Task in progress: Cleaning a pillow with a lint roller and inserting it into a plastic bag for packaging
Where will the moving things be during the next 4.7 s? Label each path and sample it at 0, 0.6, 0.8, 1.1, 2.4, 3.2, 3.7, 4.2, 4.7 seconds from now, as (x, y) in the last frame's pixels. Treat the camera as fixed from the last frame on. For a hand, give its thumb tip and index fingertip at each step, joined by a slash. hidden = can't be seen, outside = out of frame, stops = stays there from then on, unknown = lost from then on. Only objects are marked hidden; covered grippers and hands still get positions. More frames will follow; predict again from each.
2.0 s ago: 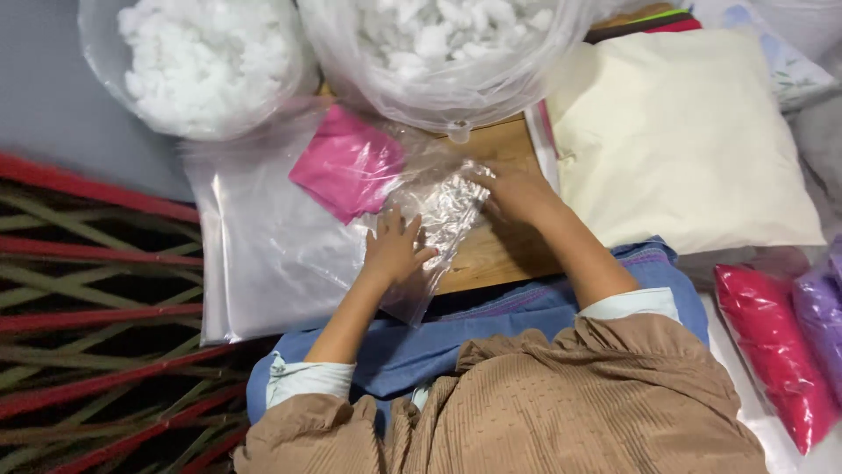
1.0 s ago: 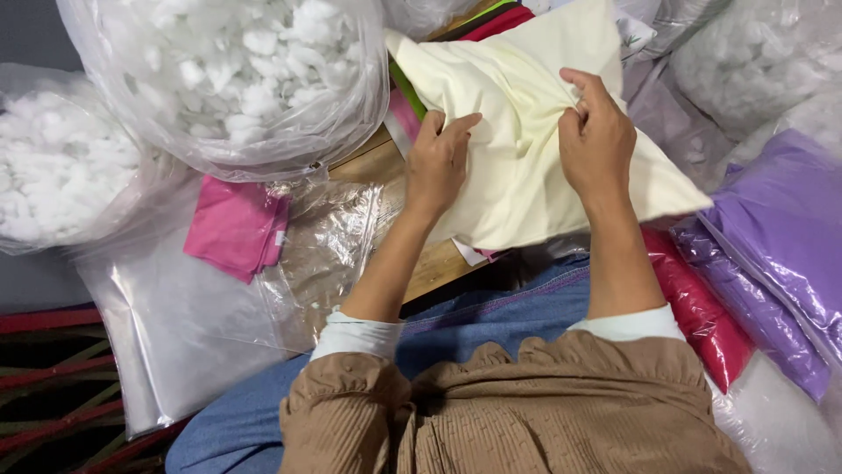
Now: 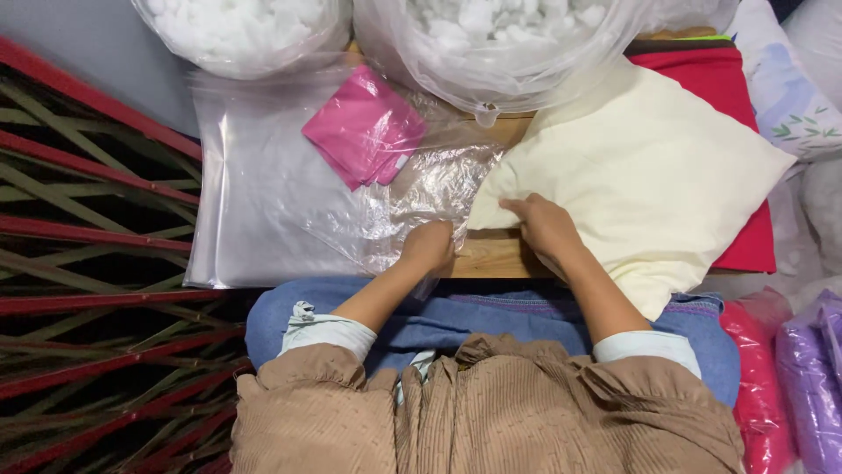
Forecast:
cream pillow: (629, 178) (584, 196) (576, 194) (573, 192) (562, 212) (548, 210) (535, 222) (541, 214) (538, 214)
clear plastic zip bag: (395, 191) (370, 186) (365, 186) (359, 183) (366, 190) (359, 181) (354, 189) stops
left hand: (449, 244)/(443, 240) (436, 194)/(438, 197) (441, 202)/(439, 206) (443, 209)/(439, 210) (431, 204)/(445, 178) (429, 195)/(439, 170) (428, 192)/(443, 152) (411, 200)/(414, 152) (411, 190)/(424, 161)
right hand: (529, 222)/(504, 205) (473, 261)/(458, 252) (480, 251)/(462, 229) (469, 262)/(462, 248) (554, 225)/(531, 214) (499, 244)/(478, 225) (501, 268)/(472, 269) (566, 237)/(526, 222) (575, 238)/(535, 218)

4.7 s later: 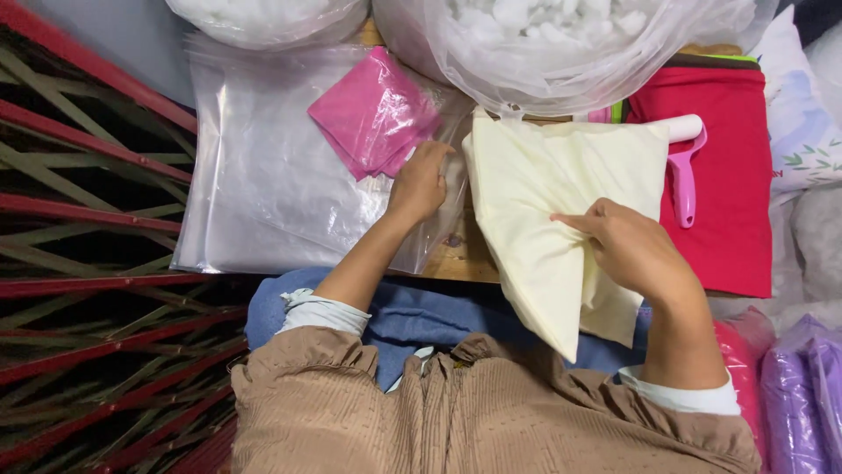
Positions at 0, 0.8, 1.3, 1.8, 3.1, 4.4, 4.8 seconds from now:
cream pillow: (566, 217) (561, 197) (550, 212) (559, 196) (547, 194) (509, 209) (505, 224)
left hand: (432, 181)/(449, 153) (450, 213)/(467, 170) (433, 230)/(435, 219) (438, 234)/(432, 234) (460, 194)/(453, 193) (449, 228)/(446, 225) (457, 227)/(441, 230)
right hand: (597, 245)/(559, 221) (545, 183)/(533, 146) (469, 291)/(447, 274) (482, 220)/(478, 205) (495, 182)/(492, 172) (483, 204)/(474, 202) (495, 184)/(512, 172)

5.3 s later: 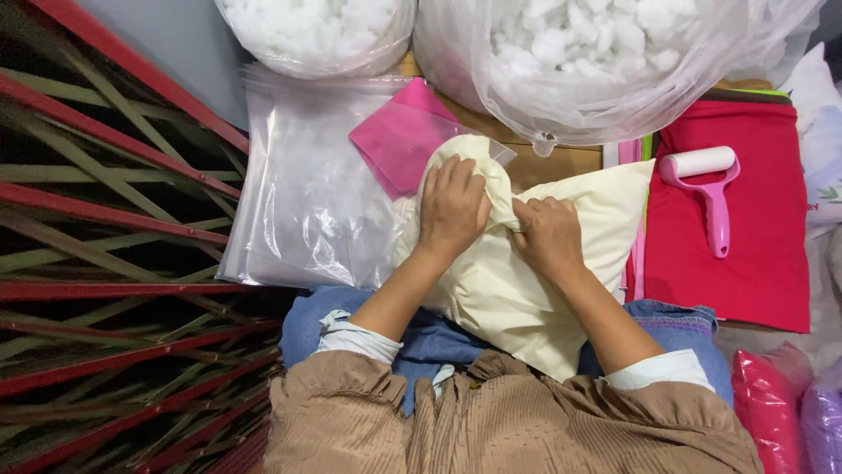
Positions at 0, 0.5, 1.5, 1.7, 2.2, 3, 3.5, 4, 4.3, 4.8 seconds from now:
cream pillow: (526, 250) (517, 247) (496, 200) (500, 212) (488, 232) (474, 229) (490, 224) (478, 206) (478, 215) (490, 224)
clear plastic zip bag: (414, 198) (412, 199) (411, 170) (418, 170) (426, 173) (425, 172) (431, 175) (423, 172) (427, 176) (443, 179)
left hand: (481, 190)/(478, 188) (471, 247)/(464, 221) (476, 231)/(468, 227) (464, 257)/(467, 255) (478, 237)/(467, 229) (489, 226)/(487, 219) (453, 271)/(444, 260) (479, 274)/(473, 269) (492, 267)/(489, 256) (515, 242)/(502, 228)
right hand: (512, 225)/(515, 218) (519, 253)/(523, 225) (490, 235)/(472, 215) (478, 281)/(456, 251) (541, 216)/(563, 196) (537, 227)/(552, 209) (479, 295)/(460, 269) (497, 246)/(477, 230) (497, 255)/(478, 231) (554, 210)/(585, 176)

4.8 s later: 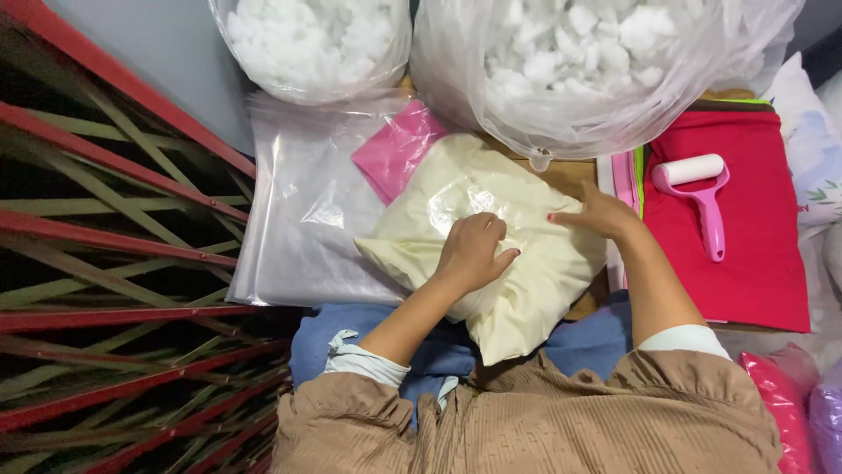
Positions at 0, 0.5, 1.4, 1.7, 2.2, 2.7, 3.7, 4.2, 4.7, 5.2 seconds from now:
cream pillow: (489, 237) (481, 231) (478, 225) (469, 215) (456, 218) (443, 218) (454, 210) (460, 226) (449, 233) (450, 228)
clear plastic zip bag: (441, 195) (434, 193) (430, 192) (420, 188) (416, 191) (414, 194) (414, 175) (422, 190) (410, 197) (420, 198)
left hand: (514, 253)/(501, 240) (516, 203)/(504, 212) (485, 304)/(469, 275) (474, 280)/(477, 265) (468, 283)/(463, 277) (469, 282)/(465, 277) (507, 255)/(513, 232) (510, 250)/(514, 226) (507, 263)/(514, 240) (457, 307)/(462, 266)
right hand: (551, 221)/(580, 186) (551, 201)/(551, 201) (504, 318)/(491, 270) (491, 271)/(467, 257) (471, 276)/(467, 265) (461, 260)/(459, 225) (460, 252)/(464, 208) (442, 239)/(452, 189) (429, 235)/(427, 189) (454, 280)/(433, 247)

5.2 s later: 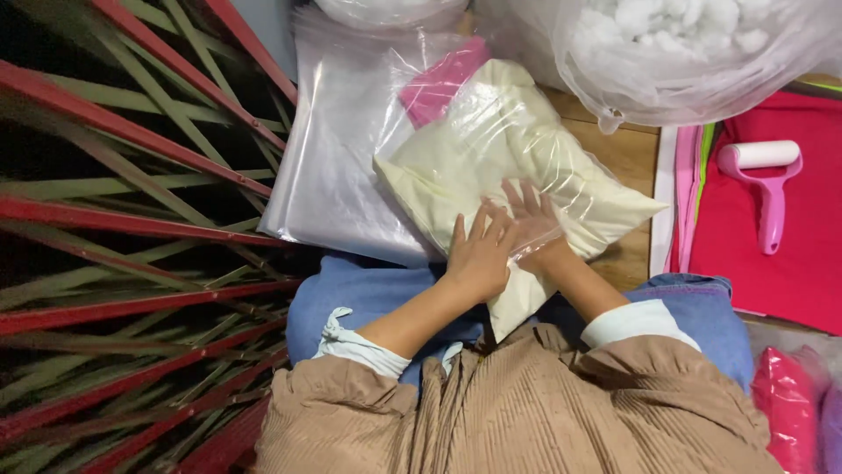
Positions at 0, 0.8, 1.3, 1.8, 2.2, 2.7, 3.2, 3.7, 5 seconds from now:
cream pillow: (507, 184) (496, 181) (502, 183) (495, 180) (505, 179) (483, 149) (492, 157) (514, 171) (674, 188)
clear plastic zip bag: (480, 147) (461, 141) (477, 155) (469, 161) (479, 161) (463, 135) (471, 143) (501, 149) (635, 252)
left hand: (502, 266)/(514, 226) (520, 253)/(530, 231) (497, 227)/(490, 191) (448, 204)/(414, 168) (453, 201)/(415, 162) (457, 209)/(409, 163) (456, 220)/(413, 171) (477, 265)/(478, 190) (531, 153)/(541, 124)
right hand: (499, 239)/(483, 202) (487, 204)/(483, 169) (447, 175)/(443, 137) (417, 155)/(410, 115) (432, 165)/(427, 117) (417, 112)/(424, 75) (428, 174)/(421, 139) (523, 299)/(503, 264) (815, 239)/outside

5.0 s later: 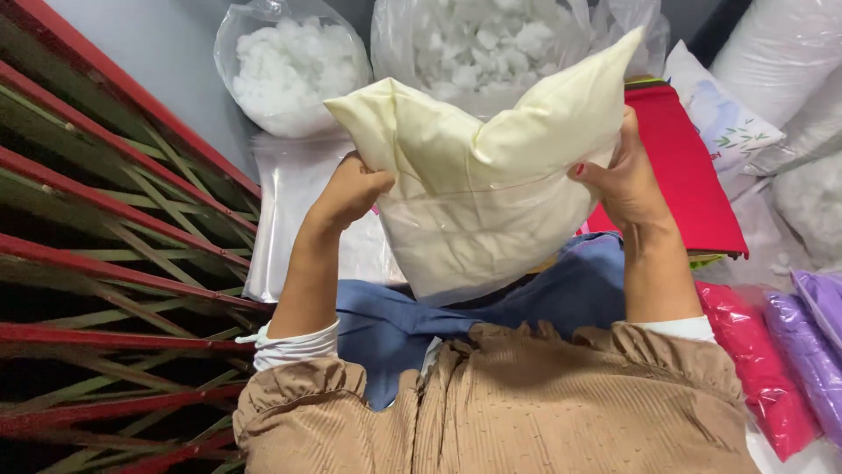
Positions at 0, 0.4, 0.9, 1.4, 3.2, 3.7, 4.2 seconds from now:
cream pillow: (484, 171) (488, 185) (490, 229) (507, 181) (488, 215) (516, 206) (493, 177)
clear plastic zip bag: (484, 224) (485, 229) (474, 251) (501, 210) (488, 220) (516, 207) (492, 169)
left hand: (388, 183)/(395, 164) (383, 188)/(391, 161) (407, 198)/(415, 172) (398, 155)/(400, 87) (334, 249)/(353, 223) (340, 170)/(334, 165) (398, 140)/(375, 117)
right hand: (567, 168)/(604, 108) (585, 197)/(656, 75) (539, 270)/(520, 190) (574, 196)/(555, 182) (619, 219)/(640, 217) (748, 142)/(700, 141) (542, 258)/(567, 114)

